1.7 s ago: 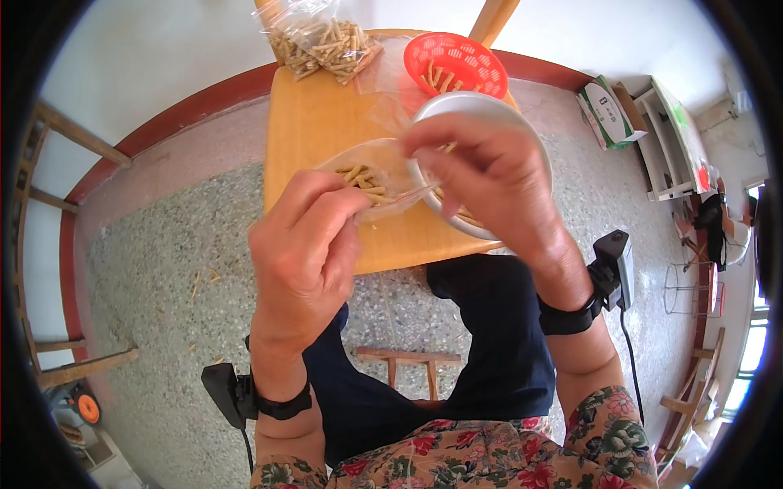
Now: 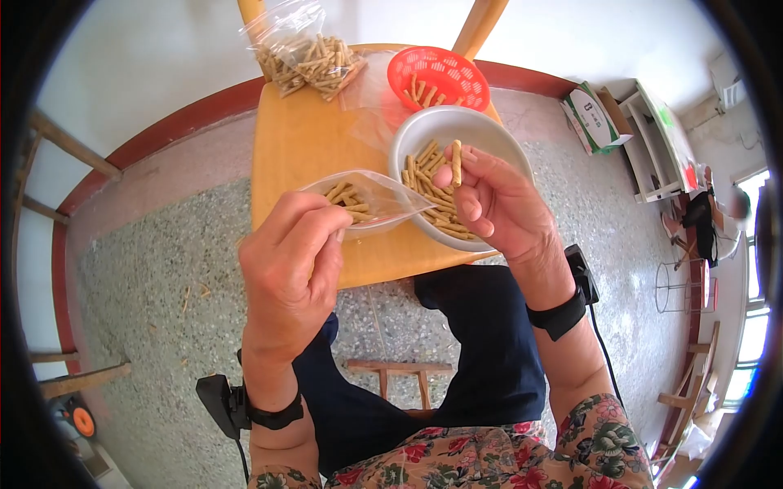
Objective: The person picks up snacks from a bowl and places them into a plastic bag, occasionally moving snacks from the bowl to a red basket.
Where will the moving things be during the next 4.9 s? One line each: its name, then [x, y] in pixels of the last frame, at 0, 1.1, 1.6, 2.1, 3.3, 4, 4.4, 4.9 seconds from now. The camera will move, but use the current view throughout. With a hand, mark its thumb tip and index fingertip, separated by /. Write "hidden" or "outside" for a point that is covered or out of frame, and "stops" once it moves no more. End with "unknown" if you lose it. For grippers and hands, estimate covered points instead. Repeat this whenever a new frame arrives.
right hand: [475, 147]/[454, 160] [459, 164]/[450, 152] [446, 176]/[439, 169] [456, 160]/[448, 160] [421, 181]/[422, 170] [453, 168]/[447, 163] [443, 172]/[437, 169] [463, 181]/[453, 173]

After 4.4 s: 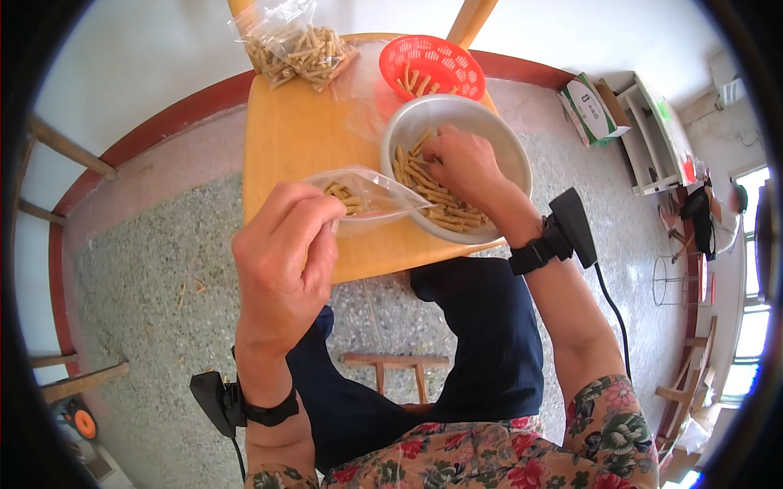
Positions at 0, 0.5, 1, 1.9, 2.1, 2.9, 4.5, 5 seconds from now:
tan snack stick: hidden [448, 163] [438, 173] [380, 200] [378, 185] hidden hidden hidden
right hand: [437, 162]/[431, 159] [457, 170]/[446, 162] [450, 180]/[440, 186] [397, 205]/[399, 190] [393, 203]/[397, 189] [383, 202]/[387, 190] [431, 161]/[439, 155] [436, 156]/[440, 152]

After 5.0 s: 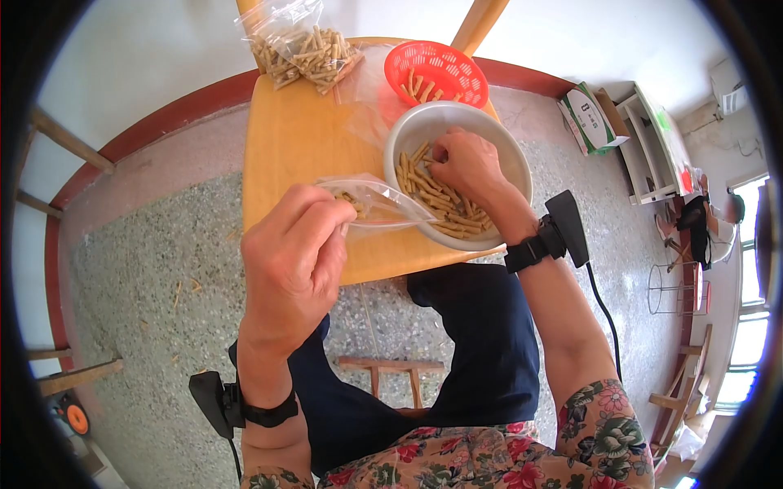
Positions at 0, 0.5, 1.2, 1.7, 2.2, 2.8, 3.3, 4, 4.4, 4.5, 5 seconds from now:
clear zip bag partly filled with snack sticks: [369, 204] [369, 206] [370, 206] [370, 206] [368, 205] [354, 206] [354, 213] [347, 206] [352, 214] [353, 225] [357, 220]
tan snack stick: hidden hidden [450, 154] [440, 168] [436, 167] [366, 211] hidden hidden hidden hidden hidden
left hand: [334, 227]/[345, 216] [335, 228]/[343, 217] [333, 227]/[344, 217] [331, 225]/[344, 216] [327, 225]/[343, 217] [339, 229]/[350, 217] [321, 214]/[331, 203] [304, 207]/[310, 184] [318, 208]/[313, 201] [315, 209]/[308, 203] [296, 207]/[292, 197]
right hand: [438, 162]/[443, 159] [440, 169]/[443, 165] [454, 160]/[452, 154] [442, 175]/[434, 169] [449, 167]/[439, 171] [379, 207]/[381, 200] [389, 212]/[385, 201] [401, 231]/[402, 231] [399, 273]/[388, 267] [394, 279]/[384, 273] [490, 164]/[478, 159]

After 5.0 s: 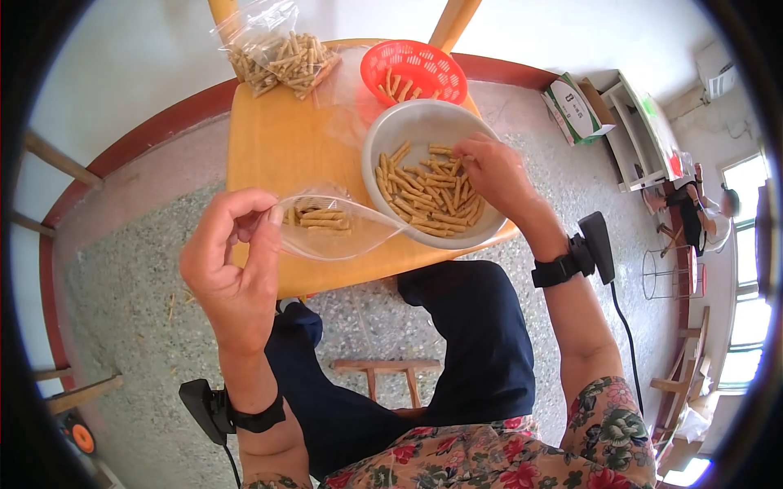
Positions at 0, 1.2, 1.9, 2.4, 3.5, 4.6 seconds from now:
left hand: [272, 216]/[267, 206] [283, 214]/[279, 210] [282, 216]/[275, 211] [282, 216]/[276, 213] [289, 215]/[285, 211] [282, 218]/[275, 214]
right hand: [470, 160]/[458, 155] [415, 184]/[384, 198] [470, 137]/[465, 127] [456, 171]/[459, 168] [364, 227]/[343, 194] [455, 160]/[443, 142]

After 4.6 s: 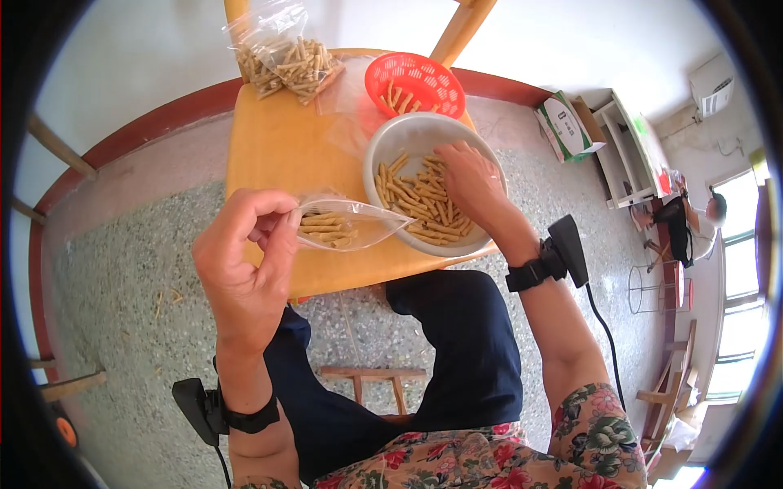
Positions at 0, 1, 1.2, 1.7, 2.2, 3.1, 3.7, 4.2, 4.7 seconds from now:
clear zip bag partly filled with snack sticks: [343, 224] [344, 223] [341, 223] [338, 228] [323, 230] [333, 226] [339, 223] stops
tan snack stick: hidden hidden hidden [421, 208] [372, 226] hidden hidden hidden hidden
right hand: [452, 172]/[440, 154] [438, 174]/[439, 168] [442, 176]/[444, 169] [433, 200]/[421, 194] [375, 237]/[372, 214] [458, 188]/[454, 175] [439, 186]/[432, 184] [435, 202]/[435, 190] [433, 202]/[432, 195]

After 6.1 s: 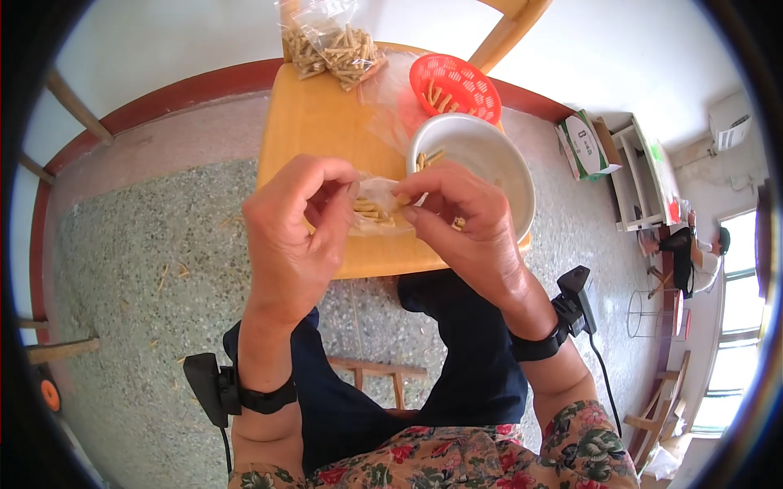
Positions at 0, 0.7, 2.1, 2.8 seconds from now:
tan snack stick: hidden hidden [427, 184] [378, 211]
right hand: [411, 213]/[407, 196] [469, 184]/[463, 179] [426, 188]/[424, 173] [393, 213]/[384, 198]

